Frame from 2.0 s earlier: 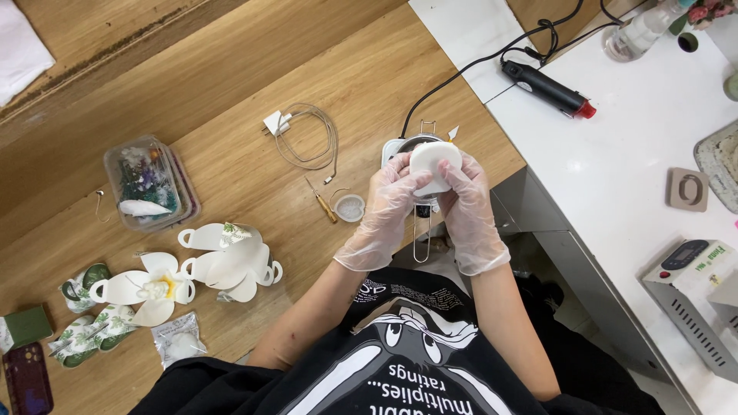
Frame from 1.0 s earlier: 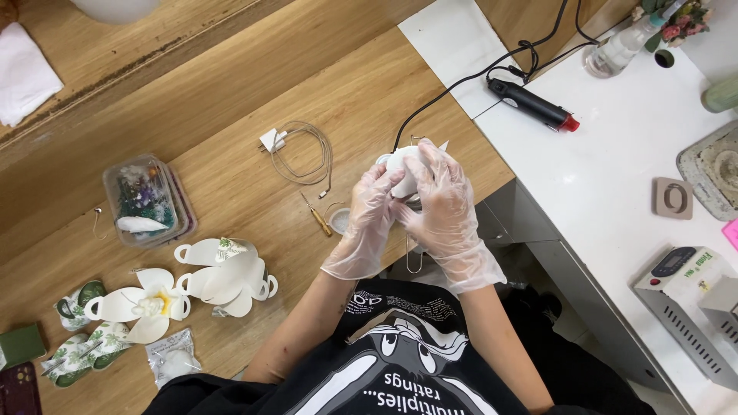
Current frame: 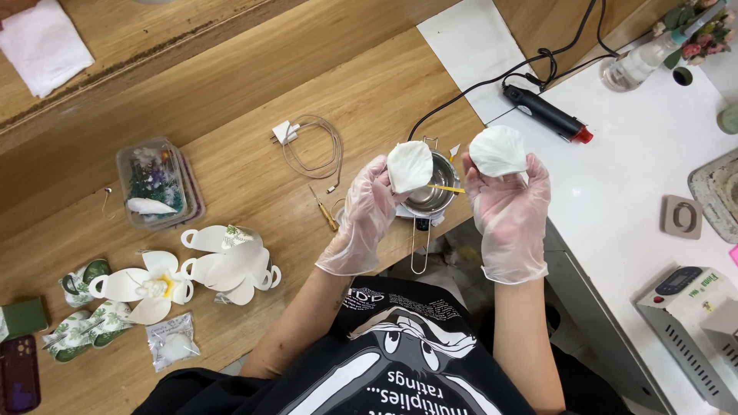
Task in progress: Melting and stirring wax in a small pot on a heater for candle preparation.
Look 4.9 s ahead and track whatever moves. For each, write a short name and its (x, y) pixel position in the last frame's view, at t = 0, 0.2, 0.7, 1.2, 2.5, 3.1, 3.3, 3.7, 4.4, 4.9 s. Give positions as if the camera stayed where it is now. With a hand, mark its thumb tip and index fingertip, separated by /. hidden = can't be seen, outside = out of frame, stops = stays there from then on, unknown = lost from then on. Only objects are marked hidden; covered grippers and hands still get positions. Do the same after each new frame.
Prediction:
white silicone petal mold half: (497, 151) (490, 154) (431, 161) (428, 172) (438, 177) (432, 174) (437, 174) (450, 178) (431, 180) (408, 190)
left hand: (369, 175)/(401, 151) (376, 155)/(404, 150) (399, 163)/(418, 155) (411, 174)/(417, 160) (425, 183)/(428, 169) (417, 181)/(420, 162) (424, 192)/(423, 163) (428, 193)/(428, 167) (402, 188)/(400, 171) (361, 183)/(377, 180)
right hand: (532, 153)/(496, 142) (529, 157)/(487, 145) (421, 178)/(443, 153) (432, 180)/(447, 152) (441, 184)/(438, 165) (437, 182)/(435, 165) (439, 182)/(435, 169) (441, 185)/(436, 174) (411, 203)/(445, 150) (371, 213)/(390, 158)

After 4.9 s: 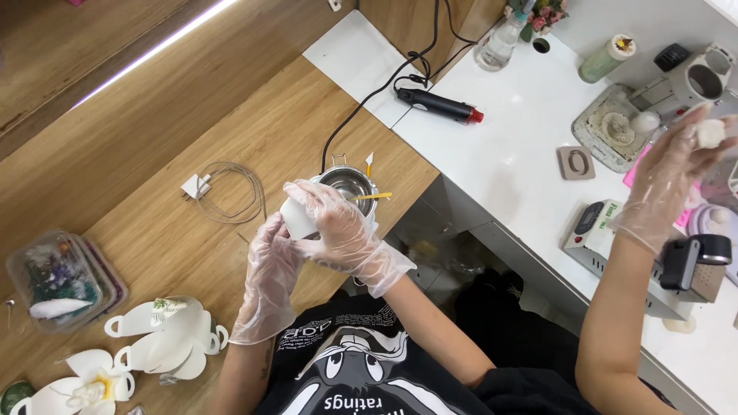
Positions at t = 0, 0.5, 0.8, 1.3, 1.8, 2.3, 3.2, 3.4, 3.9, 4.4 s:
white silicone petal mold half: (299, 216) (287, 196) (271, 237) (246, 234) (262, 267) (245, 286) stops
white silicone petal mold half: hidden (256, 244) (213, 255) (196, 263) (202, 252) (212, 244) (214, 239) (207, 240) (222, 234) (222, 237)
long gold stirring spoon: (372, 196) (372, 196) (372, 196) (372, 196) (372, 196) (372, 196) (372, 196) (357, 196) (351, 178) (342, 186)
left hand: (275, 216)/(292, 208) (222, 248)/(247, 235) (182, 265)/(202, 248) (161, 274)/(180, 257) (168, 265)/(184, 247) (176, 257)/(196, 240) (182, 249)/(201, 234) (176, 251)/(195, 234) (190, 243)/(210, 227) (190, 246)/(211, 232)
right hand: (286, 244)/(286, 187) (303, 183)/(283, 181) (279, 221)/(269, 226) (273, 208)/(240, 226) (270, 264)/(267, 266) (262, 295)/(258, 274) (377, 189)/(395, 172) (376, 190)/(382, 185) (366, 172)/(363, 167) (347, 182)/(345, 180)

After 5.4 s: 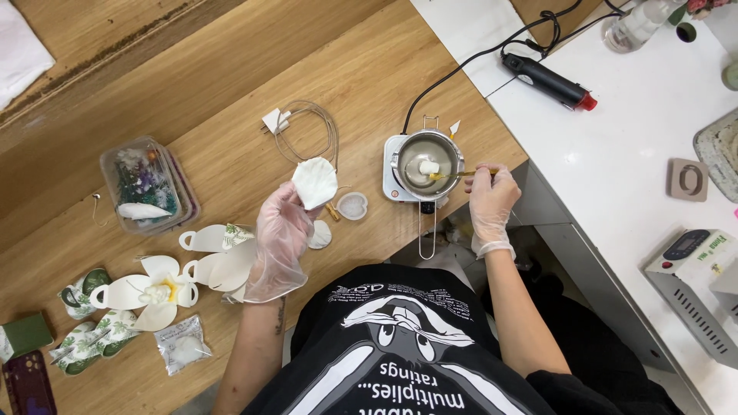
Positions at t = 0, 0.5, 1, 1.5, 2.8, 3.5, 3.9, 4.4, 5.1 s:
long gold stirring spoon: (459, 174) (445, 159) (435, 172) (435, 173) (431, 163) (435, 172) (437, 172) (455, 157) (442, 170)
right hand: (484, 167)/(478, 167) (469, 153)/(463, 153) (449, 170)/(448, 167) (448, 173)/(448, 170) (448, 164)/(446, 160) (449, 173)/(449, 169) (461, 167)/(456, 166) (486, 163)/(482, 161) (464, 166)/(460, 165)

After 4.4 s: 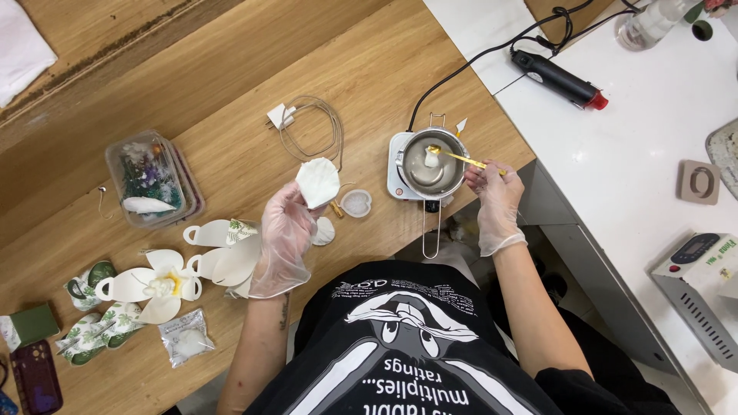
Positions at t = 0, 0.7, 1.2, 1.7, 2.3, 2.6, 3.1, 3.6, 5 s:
long gold stirring spoon: (461, 158) (449, 171) (447, 170) (438, 172) (449, 162) (439, 167) (439, 163) (442, 163) (433, 165)
right hand: (491, 163)/(487, 161) (470, 167)/(465, 165) (462, 171)/(460, 166) (449, 174)/(447, 171) (462, 170)/(460, 167) (452, 172)/(451, 170) (450, 172)/(449, 169) (450, 168)/(449, 165) (444, 172)/(440, 166)

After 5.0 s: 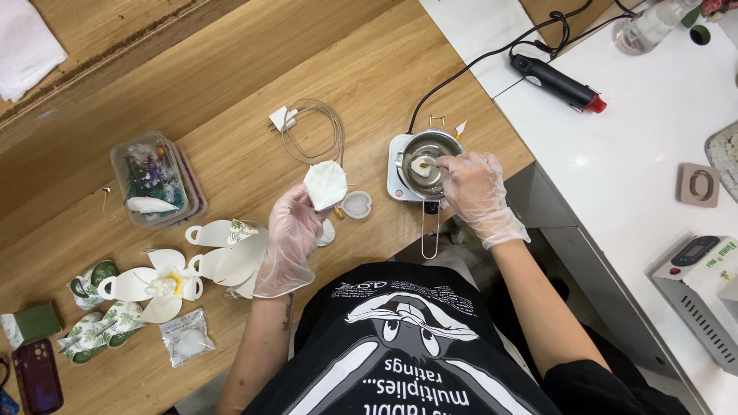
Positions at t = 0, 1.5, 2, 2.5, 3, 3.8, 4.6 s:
white silicone petal mold half: (325, 184) (330, 188) (337, 188) (343, 190) (342, 190) (342, 190) (362, 177)
long gold stirring spoon: (431, 165) (429, 168) (441, 164) (433, 168) (447, 169) (438, 168) (438, 168)
left hand: (299, 184)/(318, 174) (304, 187)/(323, 178) (311, 186)/(331, 179) (316, 186)/(337, 181) (316, 188)/(335, 182) (316, 187)/(335, 183) (337, 171)/(354, 166)
right hand: (443, 172)/(438, 166) (442, 168)/(437, 164) (452, 165)/(449, 164) (452, 167)/(447, 166) (471, 169)/(481, 159) (447, 210)/(435, 204) (439, 200)/(438, 199)

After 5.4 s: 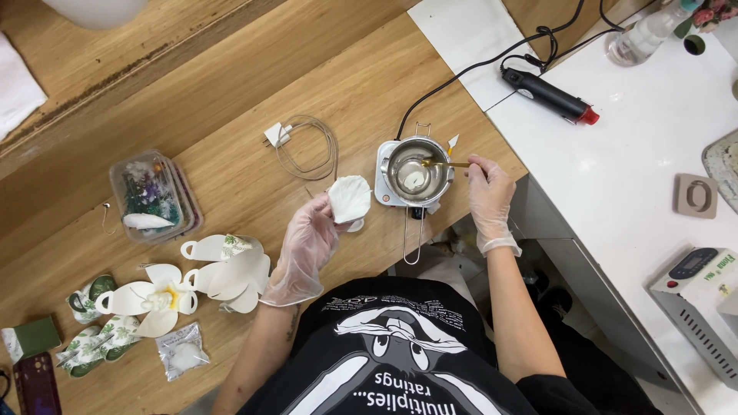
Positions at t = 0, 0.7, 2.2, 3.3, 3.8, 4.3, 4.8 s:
white silicone petal mold half: (349, 198) (385, 176) (401, 179) (401, 181) (401, 181) (395, 182) (410, 182)
left hand: (324, 195)/(343, 189) (364, 168)/(384, 170) (388, 165)/(402, 169) (386, 166)/(399, 169) (386, 165)/(400, 167) (382, 168)/(395, 172) (388, 166)/(407, 169)
right hand: (471, 165)/(467, 159) (495, 183)/(489, 179) (490, 184)/(486, 178) (486, 181)/(480, 177) (484, 175)/(478, 167) (473, 181)/(467, 178) (477, 189)/(471, 181)

